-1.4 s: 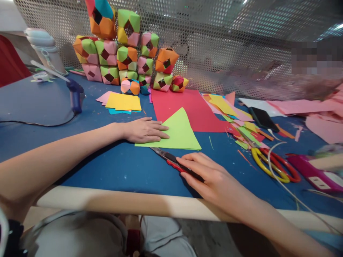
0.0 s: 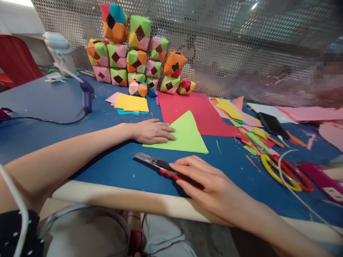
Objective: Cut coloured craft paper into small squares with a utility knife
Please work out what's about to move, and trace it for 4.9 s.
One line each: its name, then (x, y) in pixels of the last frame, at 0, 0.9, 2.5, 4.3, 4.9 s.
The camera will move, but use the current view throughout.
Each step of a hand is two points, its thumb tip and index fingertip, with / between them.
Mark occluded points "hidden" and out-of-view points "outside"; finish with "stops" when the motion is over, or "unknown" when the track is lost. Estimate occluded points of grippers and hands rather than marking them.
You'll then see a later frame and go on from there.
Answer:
red and black utility knife: (165, 168) (223, 134) (234, 138) stops
folded green paper square: (183, 136) (177, 142) (187, 137) (192, 126) (189, 119)
green rectangular paper strip: hidden (178, 123) hidden (241, 106) (241, 106)
left hand: (167, 142)/(176, 141) (158, 122)/(171, 113) (175, 153)/(182, 133) (172, 138)/(175, 129) (162, 111)/(159, 116)
right hand: (182, 177)/(169, 167) (219, 135)/(214, 127) unknown

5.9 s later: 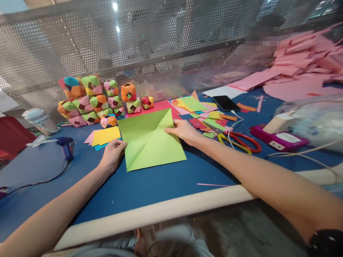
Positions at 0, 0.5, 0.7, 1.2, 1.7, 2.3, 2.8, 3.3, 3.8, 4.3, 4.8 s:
folded green paper square: (152, 141) (148, 151) (148, 155) (151, 157) (146, 161) (147, 160) (147, 161) (148, 161) (149, 161) (149, 157) (149, 157)
left hand: (129, 142)/(124, 144) (126, 145)/(121, 143) (124, 145)/(122, 138) (126, 159)/(132, 153) (123, 165)/(127, 166) (127, 170)/(125, 176) (125, 173)/(123, 180) (123, 174)/(121, 182) (122, 175)/(123, 182) (133, 172)/(129, 174) (130, 171)/(127, 173)
right hand: (164, 132)/(164, 126) (162, 140)/(164, 138) (161, 146)/(164, 146) (165, 147)/(157, 140) (163, 166)/(165, 168) (170, 164)/(175, 168) (174, 168)/(175, 172) (174, 171)/(173, 173) (173, 170)/(171, 172) (180, 164)/(181, 169) (186, 158)/(182, 171)

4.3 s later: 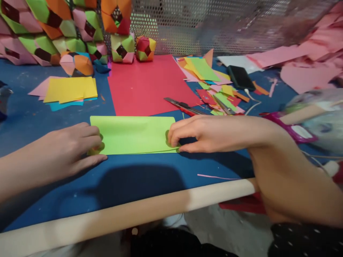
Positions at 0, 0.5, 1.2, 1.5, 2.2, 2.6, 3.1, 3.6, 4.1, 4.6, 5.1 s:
folded green paper square: (135, 134) (135, 134) (134, 133) (134, 134) (129, 136) (122, 141) (125, 145) (131, 148) (131, 141) (131, 140) (132, 145)
left hand: (106, 154)/(100, 154) (101, 151)/(98, 152) (99, 149)/(97, 148) (105, 146)/(102, 152) (154, 214)/(142, 164) (168, 224)/(142, 173) (168, 215)/(144, 173) (166, 212)/(146, 171) (164, 210)/(145, 170) (163, 209)/(145, 172) (160, 206)/(144, 170)
right hand: (179, 148)/(177, 154) (188, 140)/(178, 157) (189, 141)/(179, 159) (187, 143)/(177, 159) (147, 151)/(139, 149) (146, 148)/(127, 144) (135, 147)/(114, 138) (103, 152)/(86, 135) (158, 153)/(137, 131) (139, 147)/(122, 126) (107, 143)/(97, 123)

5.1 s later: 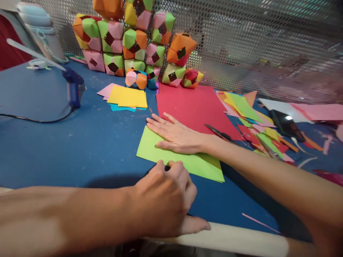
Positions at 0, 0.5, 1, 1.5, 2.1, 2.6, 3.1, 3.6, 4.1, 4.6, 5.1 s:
folded green paper square: (180, 156) (180, 150) (190, 154) (208, 154) (240, 153) (221, 143) (216, 138) (209, 135) (210, 134) (222, 127) (249, 92)
left hand: (208, 228)/(186, 184) (203, 223)/(184, 183) (203, 214)/(184, 178) (171, 167)/(156, 167) (193, 148)/(193, 149) (188, 143)/(190, 140) (182, 150)/(176, 133) (175, 147)/(166, 128) (161, 130)/(159, 126) (162, 122)/(161, 127) (185, 121)/(179, 117)
right hand: (154, 147)/(144, 126) (197, 158)/(189, 131) (213, 192)/(201, 150) (220, 210)/(206, 176) (218, 165)/(197, 155) (186, 149)/(179, 128) (186, 156)/(189, 135) (189, 157)/(192, 136) (197, 145)/(192, 136) (198, 144)/(190, 145) (217, 125)/(209, 128)

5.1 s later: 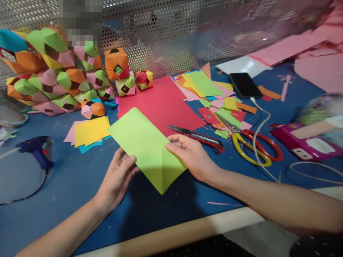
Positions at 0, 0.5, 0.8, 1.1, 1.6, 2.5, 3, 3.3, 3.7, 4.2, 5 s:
red and black utility knife: (197, 137) (191, 134) (190, 135) (177, 139) (170, 144) (170, 149) (170, 153) (170, 155) (171, 156) (172, 160) (171, 167)
folded green paper square: (148, 148) (115, 155) (117, 163) (122, 156) (122, 157) (120, 163) stops
left hand: (137, 156)/(136, 146) (104, 153)/(113, 146) (120, 153)/(116, 142) (122, 157)/(122, 147) (121, 157)/(123, 152) (122, 167)/(128, 155) (125, 170)/(133, 158) (125, 170)/(133, 158) unknown
right hand: (164, 145)/(165, 144) (188, 142)/(190, 134) (191, 140)/(193, 139) (179, 142)/(174, 138) (172, 146)/(167, 143) (174, 152)/(168, 150) (174, 155)/(167, 154) (174, 157)/(170, 157) (174, 159)/(169, 158) (176, 162)/(168, 160) (176, 172)/(166, 168)

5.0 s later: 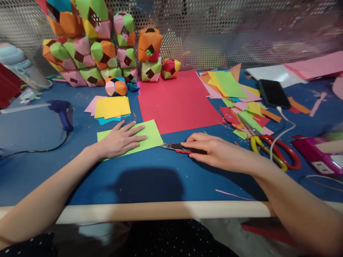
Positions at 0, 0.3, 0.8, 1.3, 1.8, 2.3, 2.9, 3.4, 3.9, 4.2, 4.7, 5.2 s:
red and black utility knife: (184, 149) (183, 151) (181, 155) (178, 156) (175, 157) (171, 157) (167, 159) (161, 160) (156, 162) (154, 163) (148, 165) (145, 166)
right hand: (189, 154)/(178, 150) (190, 158)/(179, 150) (190, 162)/(179, 156) (187, 164)/(177, 158) (185, 165)/(174, 159) (180, 166)/(170, 160) (176, 167)/(165, 159) (170, 167)/(161, 160) (164, 169)/(154, 162) (161, 172)/(152, 163) (156, 173)/(147, 165) (151, 174)/(144, 166)

